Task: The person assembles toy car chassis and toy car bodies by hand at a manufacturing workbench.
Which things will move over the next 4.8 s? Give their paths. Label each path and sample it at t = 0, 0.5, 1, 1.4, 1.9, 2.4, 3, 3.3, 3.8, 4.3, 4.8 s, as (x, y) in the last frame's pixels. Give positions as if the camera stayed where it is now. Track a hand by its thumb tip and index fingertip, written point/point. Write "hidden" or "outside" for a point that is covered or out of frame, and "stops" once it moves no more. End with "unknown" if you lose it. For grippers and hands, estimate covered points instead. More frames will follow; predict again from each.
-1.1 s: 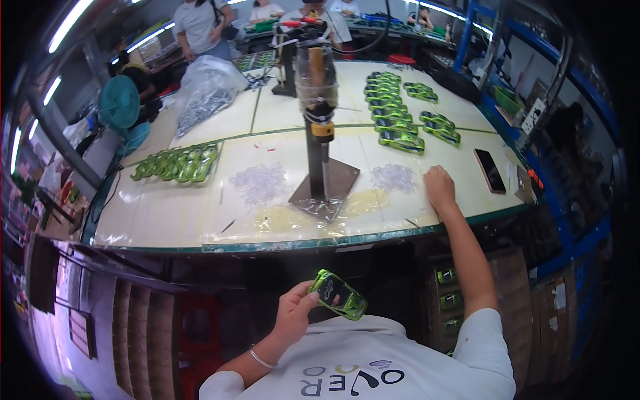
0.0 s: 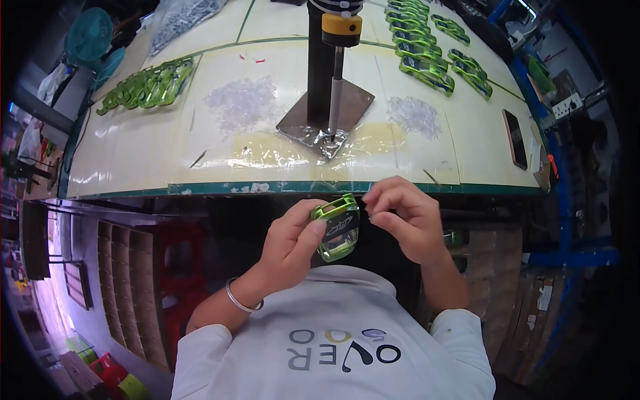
green toy car body: (337, 228) (337, 230) (327, 217) (327, 225) (352, 217) (359, 192) (361, 189) (366, 186) (365, 182) (377, 172) (381, 168)
left hand: (320, 223)/(332, 209) (329, 235)/(337, 218) (321, 227)/(324, 211) (331, 259)/(316, 195) (340, 261)/(329, 171) (349, 219)/(332, 139) (344, 199)/(332, 147) (347, 185)/(336, 147) (352, 205)/(321, 150) (350, 246)/(312, 152) (353, 261)/(316, 150)
right hand: (376, 217)/(378, 216) (368, 217)/(366, 213) (335, 240)/(349, 190) (318, 256)/(318, 233) (372, 191)/(343, 167) (382, 159)/(337, 145) (395, 158)/(339, 151) (401, 161)/(346, 159) (384, 158)/(351, 156) (384, 148)/(347, 151) (389, 144)/(357, 153)

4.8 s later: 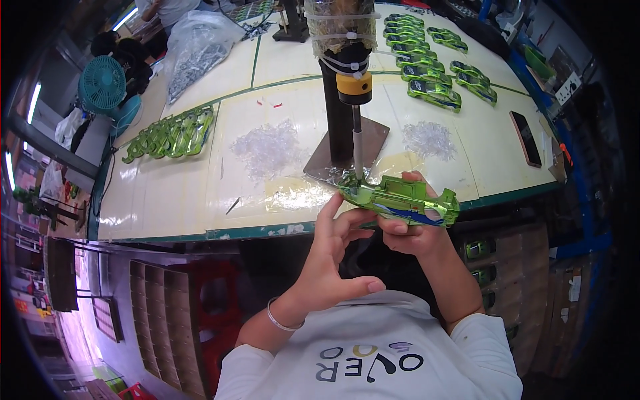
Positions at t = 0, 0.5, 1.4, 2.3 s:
green toy car body: (399, 200) (398, 201) (437, 107) (422, 82)
left hand: (383, 284)/(340, 189) (385, 281)/(341, 188) (344, 274)/(348, 254) (210, 132)/(202, 134)
right hand: (405, 172)/(377, 186) (407, 170)/(377, 184) (441, 125)/(433, 101) (450, 179)/(448, 166)

